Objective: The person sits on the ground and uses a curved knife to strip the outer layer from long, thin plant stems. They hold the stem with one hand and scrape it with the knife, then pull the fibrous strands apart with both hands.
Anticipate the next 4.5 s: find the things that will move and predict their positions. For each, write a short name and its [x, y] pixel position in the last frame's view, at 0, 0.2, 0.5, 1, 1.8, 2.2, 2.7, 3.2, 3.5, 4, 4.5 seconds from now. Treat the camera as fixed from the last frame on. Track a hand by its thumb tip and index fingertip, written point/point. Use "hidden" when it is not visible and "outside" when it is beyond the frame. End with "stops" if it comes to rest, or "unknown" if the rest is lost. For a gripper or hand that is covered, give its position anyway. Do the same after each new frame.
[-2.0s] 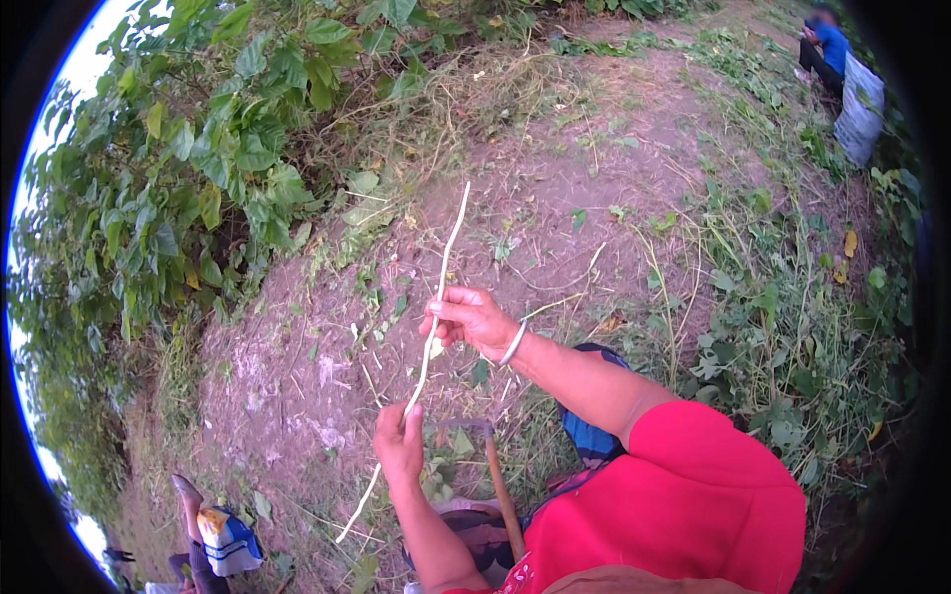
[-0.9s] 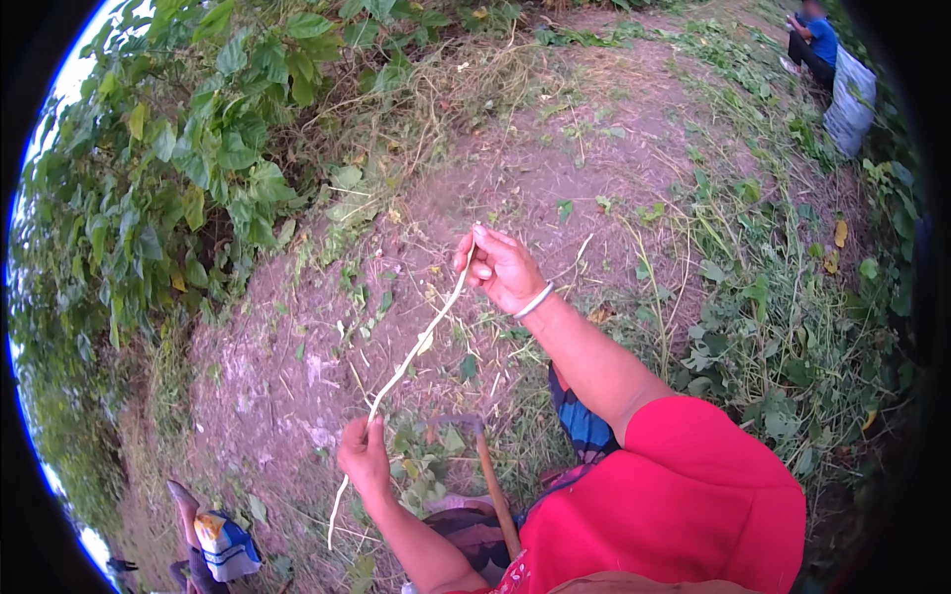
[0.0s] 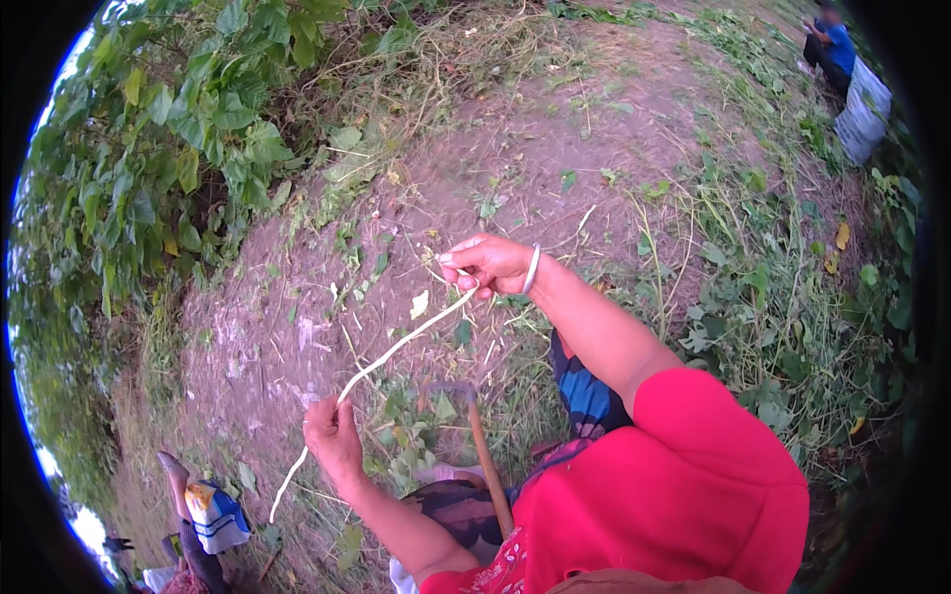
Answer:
long pale peeled plant stem: [369, 368] [368, 369] [374, 368] [359, 390] [327, 404] [369, 375] [344, 365] [365, 369] [372, 363] [366, 341] [372, 330]
left hand: [346, 405]/[341, 404] [344, 405]/[338, 405] [363, 404]/[359, 406] [360, 409]/[353, 410] [329, 413]/[320, 400] [367, 389]/[364, 380] [354, 378]/[355, 369] [367, 379]/[361, 368] [372, 375]/[368, 362] [356, 376]/[343, 374] [354, 378]/[344, 387]
right hand: [445, 260]/[453, 278] [445, 254]/[447, 273] [453, 227]/[443, 248] [466, 269]/[449, 259] [448, 369]/[447, 375] [432, 305]/[422, 315] [436, 330]/[427, 317] [426, 278]/[411, 277] [420, 288]/[407, 295] [474, 199]/[462, 207] [495, 178]/[481, 185]

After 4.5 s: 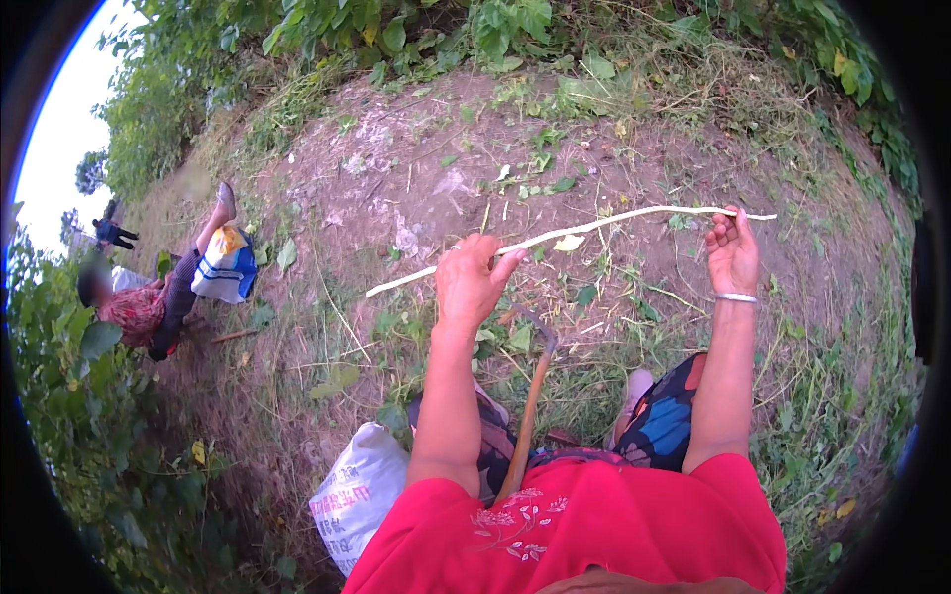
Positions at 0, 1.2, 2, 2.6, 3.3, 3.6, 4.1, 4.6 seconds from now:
long pale peeled plant stem: [565, 232] [349, 216] [460, 206] [424, 290] [447, 324] [442, 321] [416, 346] [425, 335]
left hand: [517, 255]/[497, 255] [402, 257]/[423, 251] [461, 245]/[462, 232] [464, 250]/[473, 236] [488, 251]/[498, 241] [495, 250]/[505, 242] [480, 251]/[493, 242] [464, 255]/[476, 247]
right hand: [741, 213]/[727, 207] [506, 327]/[508, 327] [552, 292]/[549, 303] [538, 323]/[541, 325] [544, 330]/[549, 327] [536, 333]/[540, 332] [509, 353]/[510, 350] [507, 342]/[512, 347]

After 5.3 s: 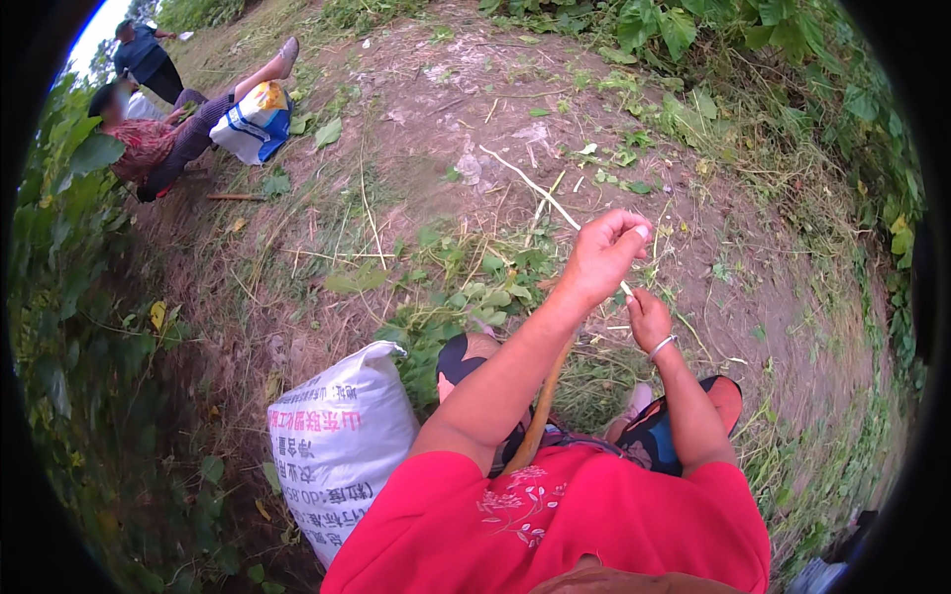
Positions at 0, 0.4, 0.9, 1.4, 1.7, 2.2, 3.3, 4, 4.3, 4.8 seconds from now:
long pale peeled plant stem: [563, 212] [559, 245] [664, 245] [632, 275] [636, 279] [639, 277] [641, 278] [641, 281] [639, 283] [647, 286]
left hand: [644, 229]/[650, 227] [652, 237]/[657, 234] [600, 235]/[595, 228] [565, 297]/[557, 289] [568, 300]/[562, 293] [569, 300]/[563, 294] [575, 301]/[567, 294] stops
right hand: [629, 298]/[632, 302] [629, 307]/[633, 310] [710, 327]/[711, 333] [698, 339]/[700, 339] stops

